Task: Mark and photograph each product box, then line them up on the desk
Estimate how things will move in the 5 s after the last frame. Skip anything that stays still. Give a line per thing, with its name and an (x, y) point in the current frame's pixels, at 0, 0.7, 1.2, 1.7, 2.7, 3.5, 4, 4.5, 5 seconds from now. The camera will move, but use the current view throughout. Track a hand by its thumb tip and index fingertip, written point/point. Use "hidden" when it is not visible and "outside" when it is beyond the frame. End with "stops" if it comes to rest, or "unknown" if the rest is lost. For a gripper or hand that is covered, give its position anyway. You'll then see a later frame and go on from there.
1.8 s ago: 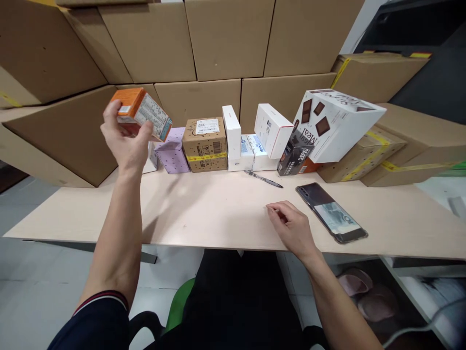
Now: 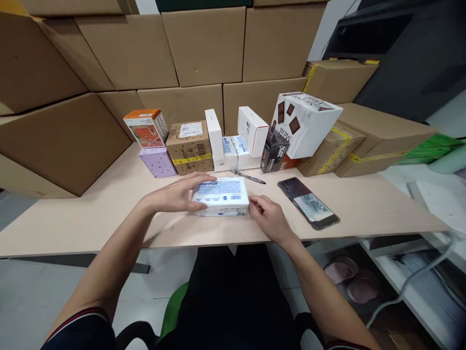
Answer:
white and blue tissue pack: (221, 195) (215, 181) (213, 185) (217, 184) (214, 177) (213, 178) stops
black pen: (249, 177) (249, 177) (249, 177) (249, 177) (249, 177) (245, 177) (265, 155) (229, 143) (216, 141)
left hand: (203, 208)/(213, 180) (207, 181)/(204, 168) (199, 172)/(200, 168) (194, 168)/(203, 166) (179, 161)/(187, 160) (212, 195)/(206, 165) (214, 195)/(209, 174) stops
right hand: (250, 204)/(245, 202) (245, 181)/(240, 174) (235, 173)/(238, 184) (239, 188)/(236, 175) (237, 184)/(233, 173) (251, 180)/(253, 181) (258, 156)/(262, 160) (231, 146)/(231, 156) (221, 149)/(226, 161)

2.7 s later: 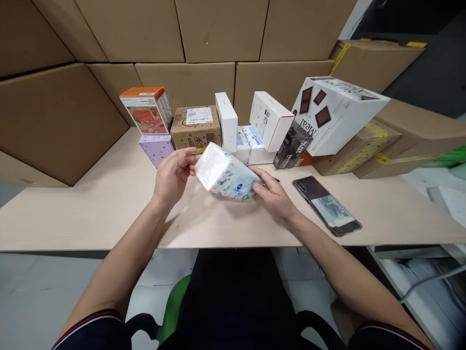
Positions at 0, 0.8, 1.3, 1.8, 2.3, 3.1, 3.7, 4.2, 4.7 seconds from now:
smartphone in clear case: (326, 204) (326, 204) (326, 204) (326, 204) (326, 204) (326, 204) (326, 204) (315, 196) (321, 200)
white and blue tissue pack: (226, 173) (232, 177) (232, 179) (233, 181) (231, 180) (231, 179) (222, 168) stops
black pen: (275, 178) (261, 174) (298, 151) (292, 134) (270, 130) (305, 133) (264, 174) (269, 183) (269, 183)
left hand: (187, 152)/(196, 151) (224, 194)/(219, 158) (226, 193)/(224, 169) (227, 194)/(224, 172) (227, 194)/(225, 173) (226, 192)/(224, 170) (220, 182)/(214, 162) stops
right hand: (251, 182)/(246, 168) (264, 176)/(264, 177) (279, 150)/(282, 155) (259, 137)/(254, 150) (245, 140)/(248, 156) (277, 141)/(275, 155) (266, 181)/(268, 181) (308, 205)/(327, 190) (312, 206)/(328, 186)

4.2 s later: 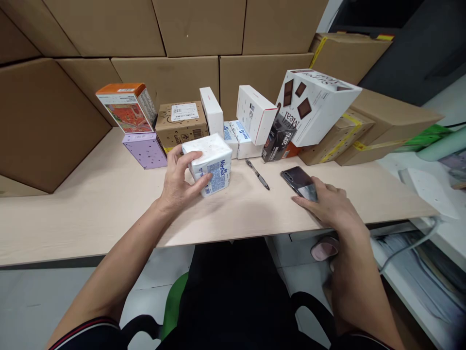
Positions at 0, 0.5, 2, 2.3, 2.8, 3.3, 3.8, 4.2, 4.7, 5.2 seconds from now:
smartphone in clear case: (301, 185) (307, 189) (221, 182) (222, 181) (225, 181) (227, 182) (228, 181) (224, 183) (226, 183) (234, 183)
white and blue tissue pack: (208, 164) (210, 164) (192, 160) (193, 159) (193, 159) (194, 158) (196, 160) (195, 160) (194, 160) (199, 162)
left hand: (210, 177)/(201, 155) (209, 177)/(201, 157) (204, 192)/(198, 155) (207, 198)/(198, 155) (208, 195)/(199, 155) stops
right hand: (296, 195)/(313, 179) (299, 194)/(313, 175) (240, 162)/(203, 161) (241, 163)/(204, 161) (244, 163)/(205, 163) (243, 163)/(208, 161) (244, 163)/(210, 157) (242, 163)/(206, 160) (241, 160)/(206, 159) (254, 160)/(217, 158)

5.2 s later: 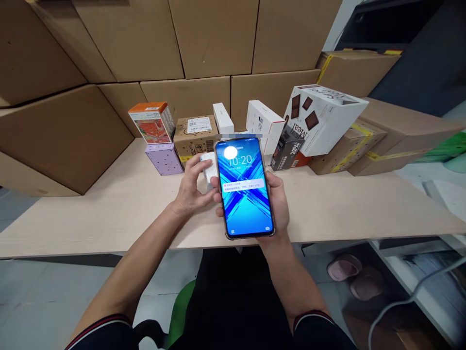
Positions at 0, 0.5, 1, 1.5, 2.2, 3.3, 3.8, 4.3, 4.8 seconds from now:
smartphone in clear case: (244, 188) (335, 202) (334, 195) (351, 210) stops
small orange printed box: (153, 122) (153, 122) (153, 122) (153, 122) (153, 122) (243, 177) (240, 183) (232, 178) (232, 182)
white and blue tissue pack: (210, 169) (220, 171) (219, 171) (129, 134) (131, 150) stops
left hand: (220, 193)/(211, 163) (218, 184)/(208, 158) (219, 185)/(206, 155) (152, 156)/(88, 141) (147, 163)/(109, 144) (243, 196)/(244, 173) (243, 201)/(223, 160) (232, 196)/(221, 160) (233, 199)/(216, 154)
right hand: (262, 168)/(228, 166) (332, 194)/(329, 182) (328, 203)/(339, 189) (313, 198)/(315, 188) (303, 201)/(298, 198) (303, 199)/(298, 198) (293, 194)/(287, 190) (247, 175)/(243, 169) (247, 197)/(240, 165)

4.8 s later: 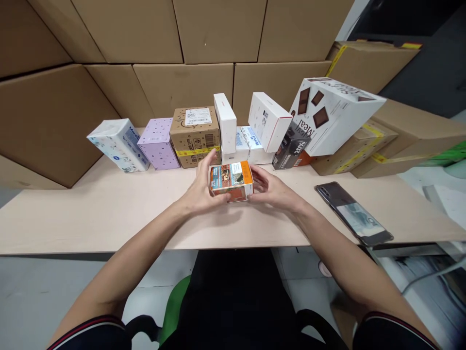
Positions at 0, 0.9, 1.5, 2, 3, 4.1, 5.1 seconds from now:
smartphone in clear case: (353, 213) (353, 213) (353, 213) (353, 213) (353, 213) (353, 213) (338, 201)
small orange printed box: (232, 181) (239, 184) (247, 189) (249, 190) (248, 190) (247, 186) (246, 186)
black pen: hidden (262, 179) (298, 149) (285, 155) (282, 155) (270, 182) (270, 184)
left hand: (232, 199)/(216, 150) (230, 200)/(231, 171) (234, 210)/(242, 189) (232, 210)/(244, 195) (235, 205)/(245, 194) (233, 201)/(243, 189) (233, 201)/(242, 189)
right hand: (247, 198)/(241, 163) (264, 183)/(269, 187) (281, 155)/(283, 156) (256, 157)/(262, 162) (256, 163)/(259, 170) (264, 188)/(271, 182) (333, 209)/(345, 193)

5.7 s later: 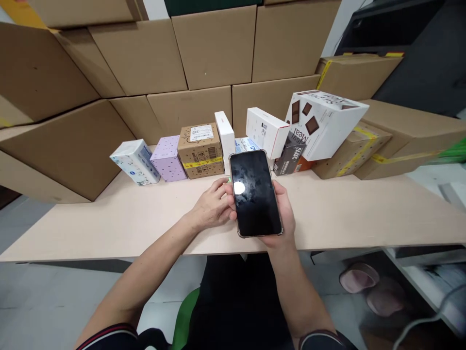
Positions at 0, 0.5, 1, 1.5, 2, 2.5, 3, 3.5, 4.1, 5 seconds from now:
smartphone in clear case: (256, 193) (252, 191) (251, 191) (253, 191) (329, 202) (324, 198) (324, 200) (345, 213) stops
small orange printed box: (229, 181) (229, 180) (229, 180) (230, 181) (245, 192) (242, 198) (128, 198) (140, 180) stops
purple patterned box: (168, 158) (168, 158) (168, 158) (168, 158) (168, 158) (168, 158) (168, 158) (168, 158) (170, 154) (231, 185)
left hand: (234, 208)/(235, 206) (232, 205)/(234, 206) (232, 205)/(234, 205) (233, 204)/(234, 206) (237, 208)/(237, 184) (234, 214)/(237, 188) (137, 207)/(116, 194) (150, 191)/(126, 177) (179, 162)/(172, 152) (208, 200)/(203, 155)
right hand: (268, 178)/(234, 183) (264, 178)/(234, 178) (264, 179)/(240, 176) (265, 178)/(238, 174) (333, 190)/(320, 182) (319, 208)/(329, 190) (310, 205)/(321, 188) (276, 208)/(274, 198) (289, 204)/(281, 201) (266, 175)/(256, 175)

